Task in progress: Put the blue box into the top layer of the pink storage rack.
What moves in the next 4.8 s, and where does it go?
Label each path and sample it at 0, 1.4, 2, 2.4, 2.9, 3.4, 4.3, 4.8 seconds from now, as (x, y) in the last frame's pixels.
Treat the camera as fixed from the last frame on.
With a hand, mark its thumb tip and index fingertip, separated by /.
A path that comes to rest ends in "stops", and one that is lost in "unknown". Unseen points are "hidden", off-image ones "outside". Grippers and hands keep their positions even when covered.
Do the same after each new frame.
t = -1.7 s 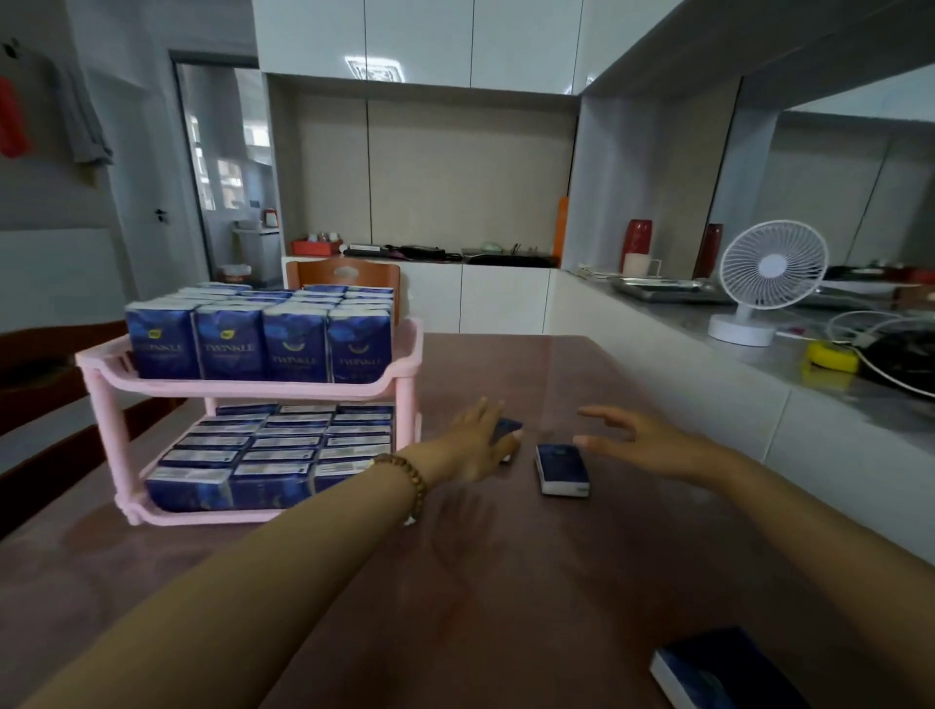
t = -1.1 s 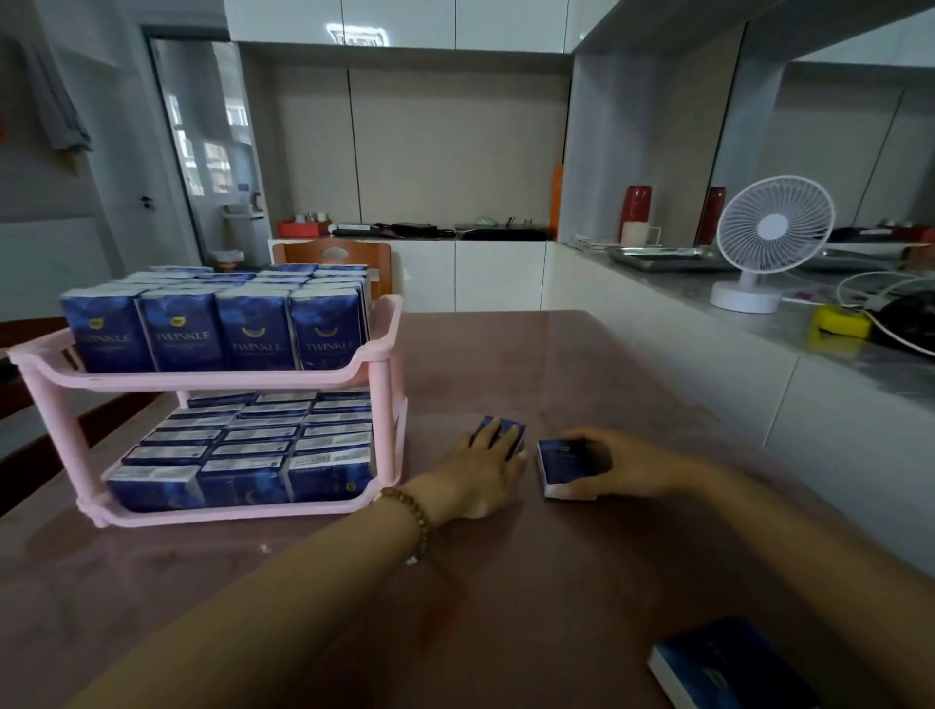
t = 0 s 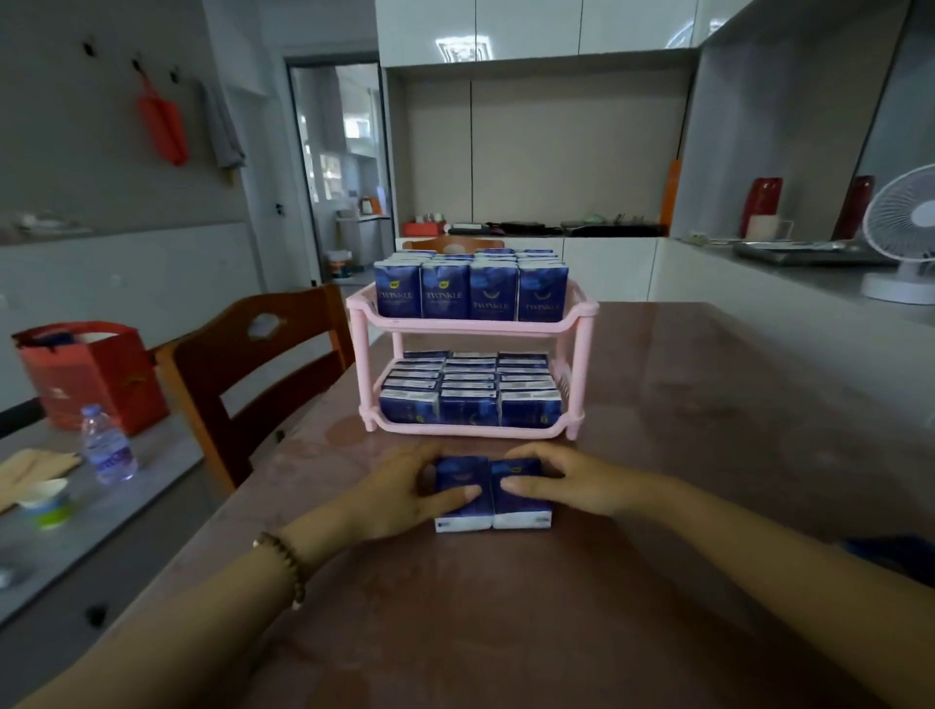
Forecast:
blue tissue pack: (463, 493) (398, 282) (401, 295) stops
blue tissue pack: (520, 493) (446, 283) (447, 293) stops
blue tissue pack: (891, 557) (891, 557) (891, 557) (891, 557) (891, 557) (891, 557) (854, 548) (587, 472)
blue tissue pack: hidden hidden hidden hidden outside outside (934, 648) (625, 530)
left hand: (472, 488)/(473, 465) (399, 268)/(396, 246) (398, 290)/(399, 264) (410, 283)/(405, 241) (652, 380)/(634, 315) (890, 534)/(834, 495) (879, 595)/(868, 536) (608, 519)/(601, 463)
right hand: (501, 489)/(495, 463) (444, 277)/(441, 246) (443, 285)/(442, 260) (483, 264)/(478, 233) (762, 399)/(739, 350) outside (930, 599)/outside (610, 478)/(629, 461)

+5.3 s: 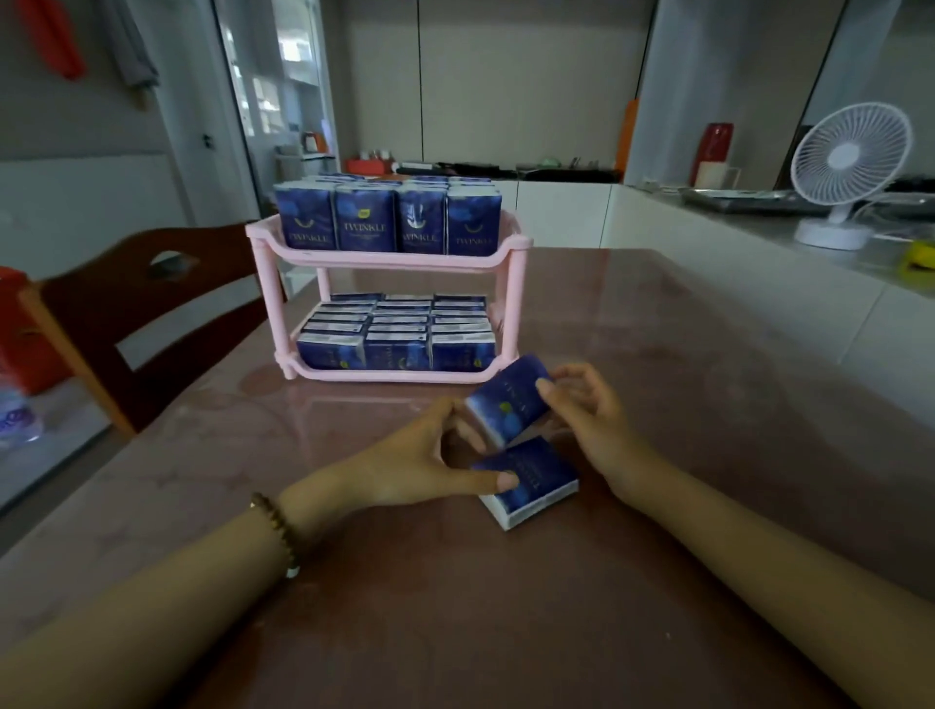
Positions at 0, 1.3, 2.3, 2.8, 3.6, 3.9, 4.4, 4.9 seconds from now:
blue tissue pack: (507, 399) (525, 332) (492, 161) (486, 195) (474, 219) stops
blue tissue pack: (526, 481) (430, 364) (409, 157) (420, 205) (420, 218) stops
left hand: (511, 482)/(497, 425) (449, 341)/(455, 339) (413, 167)/(414, 115) (424, 193)/(432, 171) (359, 231)/(327, 146) (348, 153)/(339, 142) (378, 142)/(375, 171) (376, 166)/(384, 178)
right hand: (537, 383)/(544, 381) (519, 333)/(506, 313) (486, 146)/(484, 131) (485, 191)/(483, 163) (436, 225)/(467, 174) (444, 176)/(474, 141) (400, 138)/(404, 163) (405, 166)/(405, 171)

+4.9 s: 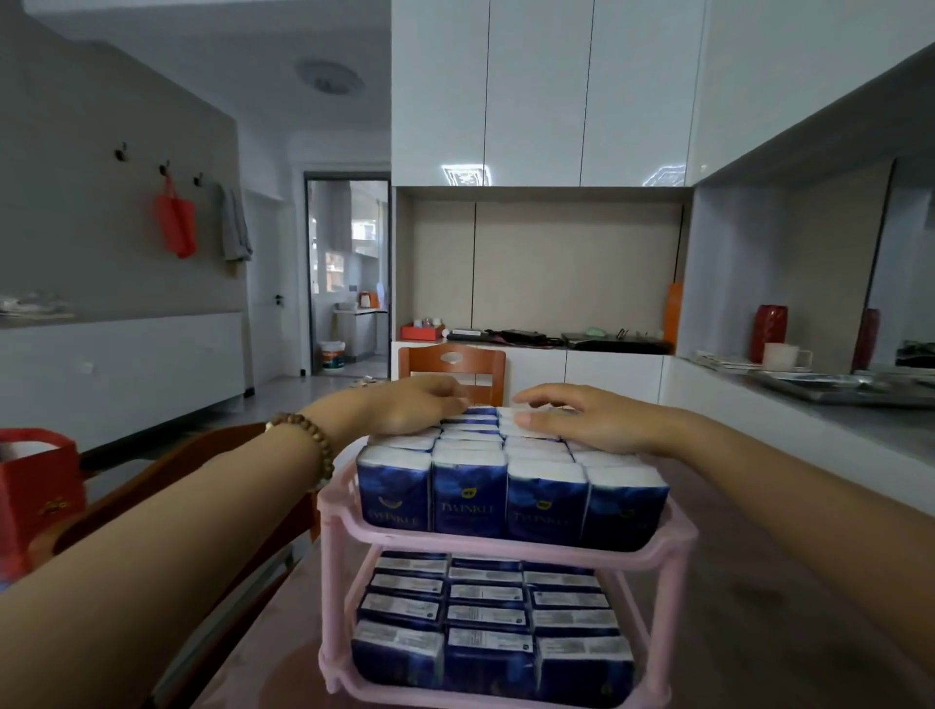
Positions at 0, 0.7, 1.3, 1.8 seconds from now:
right hand: (513, 415)/(504, 407) (507, 441)/(507, 403) (521, 411)/(520, 397) (518, 422)/(515, 419)

